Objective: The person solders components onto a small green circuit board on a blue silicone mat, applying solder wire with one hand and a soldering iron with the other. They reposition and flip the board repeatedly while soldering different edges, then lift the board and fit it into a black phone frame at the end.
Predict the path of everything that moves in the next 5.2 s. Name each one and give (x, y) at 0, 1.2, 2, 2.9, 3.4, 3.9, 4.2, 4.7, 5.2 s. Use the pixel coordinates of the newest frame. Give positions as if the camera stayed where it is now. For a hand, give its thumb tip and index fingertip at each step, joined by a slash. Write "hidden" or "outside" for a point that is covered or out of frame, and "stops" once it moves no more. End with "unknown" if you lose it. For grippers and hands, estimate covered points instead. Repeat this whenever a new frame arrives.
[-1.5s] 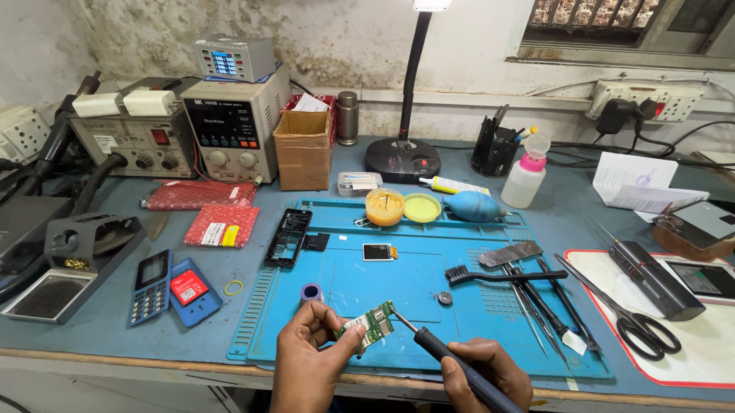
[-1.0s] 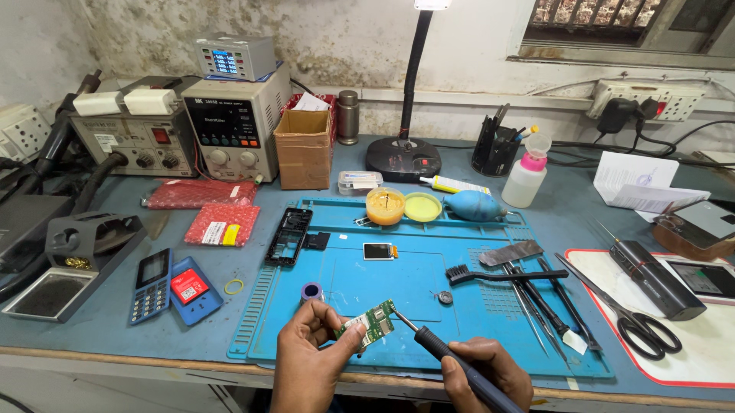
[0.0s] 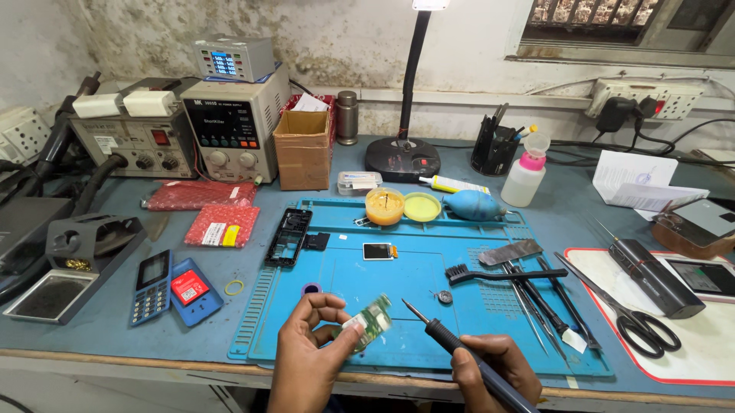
small green circuit board: (367, 324) (385, 332) (392, 328) stops
soldering iron: (471, 361) (475, 358) (478, 353) (472, 352) (462, 361) (449, 377) stops
left hand: (358, 326)/(344, 309) (376, 342)/(385, 301) (384, 325)/(388, 283) (327, 337)/(337, 328) (341, 337)/(351, 332) (344, 337)/(356, 331) stops
right hand: (461, 349)/(465, 345) (479, 355)/(484, 351) (483, 356)/(489, 345) (473, 349)/(477, 343) (453, 352)/(456, 349) (436, 366)/(440, 362) stops

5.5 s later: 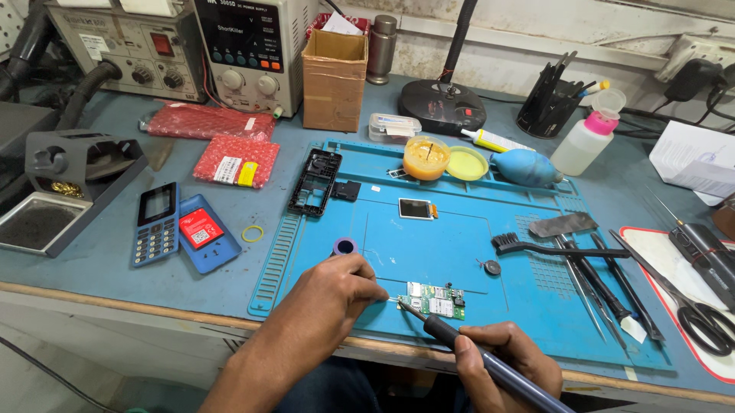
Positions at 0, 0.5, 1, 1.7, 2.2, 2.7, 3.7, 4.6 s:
soldering iron: (474, 353) (478, 353) (484, 352) (483, 353) (481, 354) (483, 353) (490, 348) (500, 351)
left hand: (372, 298)/(387, 296) (371, 298)/(386, 297) (370, 297)/(384, 297) (371, 297)/(384, 298) (372, 295)/(384, 298) (372, 296)/(384, 299) (372, 298)/(389, 296) (384, 312)/(382, 307)
right hand: (465, 339)/(466, 339) (463, 338)/(466, 341) (467, 335)/(465, 339) (462, 336)/(461, 340) (461, 336)/(460, 340) (461, 335)/(461, 340) (466, 328)/(460, 324) (477, 332)/(471, 324)

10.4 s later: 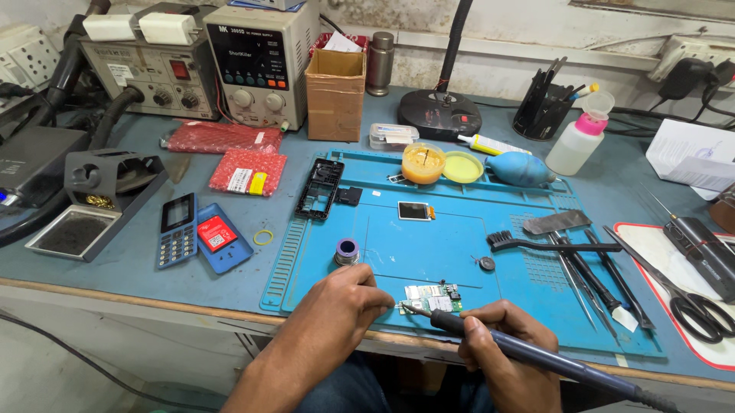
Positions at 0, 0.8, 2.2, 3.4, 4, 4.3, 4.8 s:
soldering iron: (503, 344) (484, 307) (465, 292) (504, 326) (508, 317) (510, 312) (502, 306)
purple solder wire spool: (346, 251) (346, 251) (346, 251) (346, 251) (345, 252) (343, 246) (370, 259)
left hand: (385, 310)/(390, 306) (385, 312)/(386, 306) (386, 311)/(385, 305) (358, 270)/(345, 230) (351, 264)/(345, 245) (353, 254)/(344, 232) (377, 270)/(369, 246)
right hand: (471, 320)/(467, 326) (439, 282)/(437, 286) (418, 266)/(418, 278) (486, 301)/(481, 303) (532, 332)/(527, 324) (489, 290)/(482, 285) (475, 275)/(463, 279)

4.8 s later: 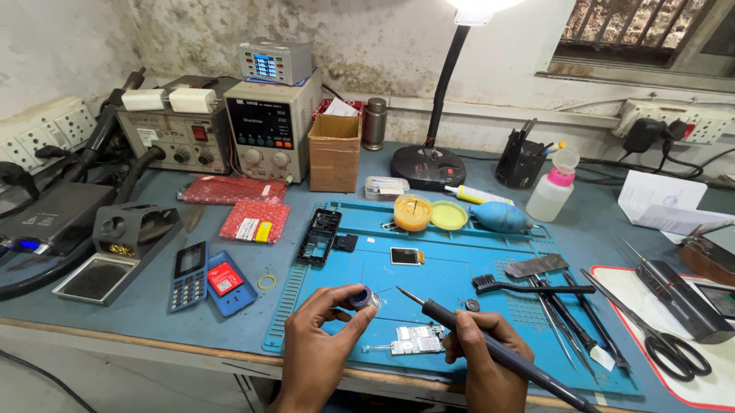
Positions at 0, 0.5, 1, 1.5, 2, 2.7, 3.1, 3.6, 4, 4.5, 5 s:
soldering iron: (490, 345) (488, 345) (486, 345) (487, 345) (487, 344) (489, 345) (503, 373) (492, 379) stops
purple solder wire spool: (363, 299) (364, 300) (363, 300) (362, 300) (363, 300) (361, 299) (331, 299) stops
left hand: (370, 310)/(363, 288) (370, 310)/(363, 288) (371, 311)/(364, 289) (371, 311)/(364, 288) (371, 311)/(365, 289) (367, 309)/(361, 286) (338, 308)/(331, 287) (374, 354)/(378, 344) stops
right hand: (463, 315)/(454, 319) (462, 315)/(453, 320) (461, 314)/(452, 320) (461, 314)/(452, 320) (461, 315)/(452, 320) (464, 317)/(454, 321) (469, 351)/(473, 355) (456, 363)/(461, 359) stops

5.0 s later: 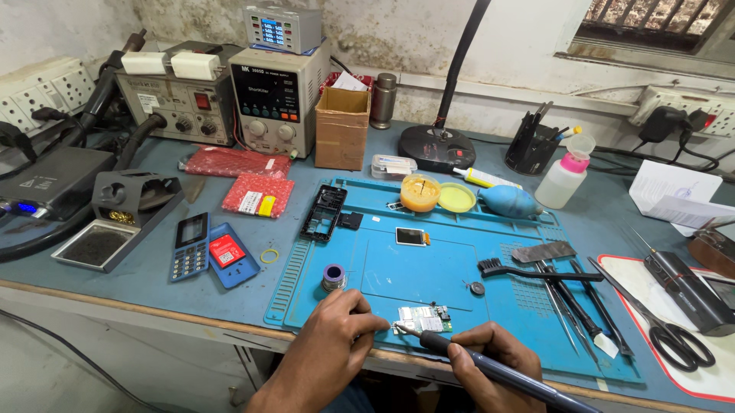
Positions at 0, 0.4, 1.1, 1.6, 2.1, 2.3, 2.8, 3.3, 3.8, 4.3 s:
right hand: (455, 348)/(461, 346) (454, 348)/(460, 347) (434, 349)/(445, 337) (428, 349)/(440, 339) (431, 344)/(441, 332) (436, 341)/(444, 331) stops

